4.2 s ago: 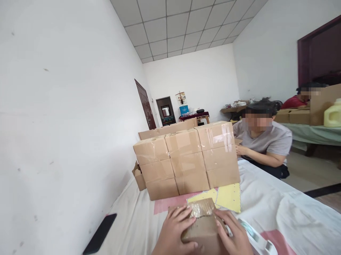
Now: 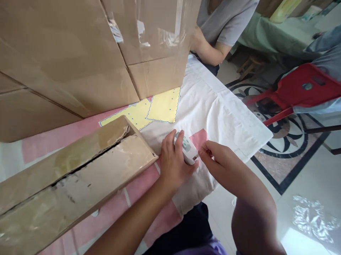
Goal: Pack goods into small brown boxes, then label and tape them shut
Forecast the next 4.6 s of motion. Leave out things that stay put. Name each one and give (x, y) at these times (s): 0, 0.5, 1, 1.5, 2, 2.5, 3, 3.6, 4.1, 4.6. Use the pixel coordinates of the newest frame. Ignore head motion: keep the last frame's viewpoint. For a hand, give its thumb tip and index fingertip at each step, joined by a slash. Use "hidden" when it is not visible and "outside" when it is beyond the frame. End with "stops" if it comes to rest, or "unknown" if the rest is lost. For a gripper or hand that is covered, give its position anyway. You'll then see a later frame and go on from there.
left hand: (194, 157)/(183, 131) (200, 157)/(183, 132) (198, 156)/(181, 132) (189, 155)/(180, 133) (189, 155)/(180, 133) (188, 154)/(181, 133) (188, 154)/(180, 133) (187, 154)/(182, 135) (188, 157)/(182, 135) (187, 232)/(199, 198)
right hand: (199, 149)/(209, 162) (201, 158)/(201, 171) (201, 157)/(205, 169) (195, 153)/(196, 169) (196, 158)/(196, 168) (194, 158)/(198, 170) (198, 161)/(197, 168) (201, 168)/(200, 172) (196, 168)/(199, 172) unknown

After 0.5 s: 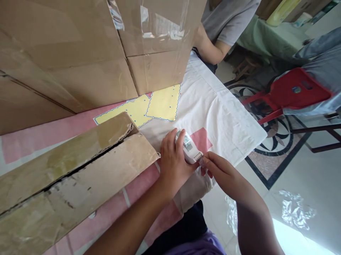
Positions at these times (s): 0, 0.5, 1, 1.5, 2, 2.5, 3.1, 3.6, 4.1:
left hand: (200, 156)/(185, 131) (199, 155)/(183, 130) (189, 153)/(182, 131) (189, 153)/(181, 131) (188, 152)/(182, 131) (188, 152)/(182, 131) (187, 153)/(183, 133) (188, 155)/(183, 133) (207, 239)/(213, 201)
right hand: (203, 157)/(203, 169) (203, 156)/(207, 168) (196, 152)/(196, 167) (198, 157)/(196, 166) (196, 157)/(199, 168) (200, 160)/(197, 166) (204, 167)/(200, 170) (199, 167)/(200, 170) unknown

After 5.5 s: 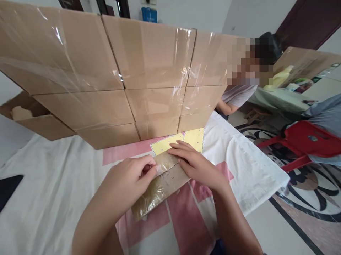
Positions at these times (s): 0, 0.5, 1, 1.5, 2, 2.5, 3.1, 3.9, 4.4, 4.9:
small brown cardboard box: (161, 184) (165, 184) (166, 181) (166, 176) (165, 178) (166, 177) (166, 176) (174, 186) (260, 135) (226, 119)
strip of clear tape: (160, 169) (164, 173) (166, 172) (170, 177) hidden hidden hidden hidden hidden hidden
left hand: (157, 167)/(150, 179) (162, 168)/(154, 181) (164, 170)/(158, 182) (170, 180)/(165, 191) (155, 187)/(152, 194) (153, 178)/(147, 189) (152, 175)/(140, 184) (128, 161)/(115, 175) (134, 159)/(123, 171) (102, 193)/(94, 204)
right hand: (182, 159)/(166, 152) (178, 158)/(168, 157) (179, 158)/(171, 157) (179, 158)/(172, 156) (178, 158)/(172, 157) (179, 159)/(174, 159) (180, 161)/(176, 159) (204, 214)/(202, 181) (281, 150)/(288, 147) (224, 124)/(237, 111)

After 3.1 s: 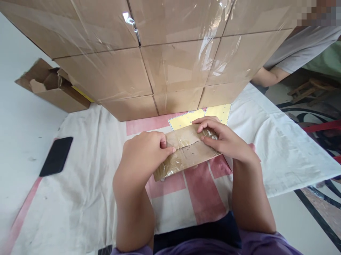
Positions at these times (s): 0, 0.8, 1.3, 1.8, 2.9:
small brown cardboard box: (185, 151) (193, 163) (330, 114) (271, 90) hidden
small brown cardboard box: (52, 89) (52, 89) (52, 89) (52, 89) (44, 82)
left hand: (172, 148)/(161, 155) (149, 132)/(138, 143) (155, 130)/(145, 141) (128, 157)/(124, 165) (76, 95)/(50, 91)
right hand: (202, 137)/(199, 135) (225, 191)/(228, 161) outside (268, 97)/(293, 79) (62, 90)/(78, 86)

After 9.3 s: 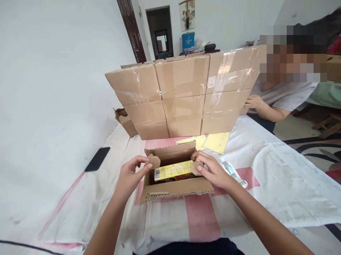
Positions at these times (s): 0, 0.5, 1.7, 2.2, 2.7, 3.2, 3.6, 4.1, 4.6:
small brown cardboard box: (175, 174) (174, 177) (174, 179) (175, 176) (176, 173) (175, 175) (179, 175) (190, 160) (190, 160)
left hand: (151, 164)/(149, 163) (157, 159)/(158, 160) (151, 204)/(149, 177) (148, 189)/(148, 183) (151, 181)/(149, 168) (161, 186)/(163, 175) (176, 187)/(177, 171) (194, 198)/(201, 192) (232, 187)/(228, 163)
right hand: (197, 166)/(200, 169) (197, 166)/(200, 170) (200, 161)/(196, 149) (212, 166)/(197, 152) (200, 170)/(196, 155) (198, 168)/(190, 163) (255, 179)/(248, 172) (243, 179)/(239, 178) (238, 183)/(241, 178)

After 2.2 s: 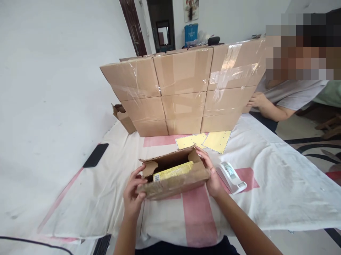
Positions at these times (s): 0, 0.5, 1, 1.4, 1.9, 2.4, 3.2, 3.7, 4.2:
small brown cardboard box: (173, 176) (174, 172) (173, 175) (177, 175) (189, 159) stops
left hand: (145, 188)/(146, 182) (148, 180)/(146, 166) (159, 185)/(160, 174) (173, 187)/(175, 171) (192, 200)/(199, 194) (231, 186)/(228, 163) (227, 187)/(229, 165) stops
right hand: (212, 167)/(196, 151) (199, 170)/(195, 154) (197, 168)/(189, 163) (256, 181)/(249, 173) (243, 180)/(239, 178) (238, 183)/(241, 178) (248, 193)/(253, 186) (248, 196)/(254, 190) (244, 194)/(253, 192)

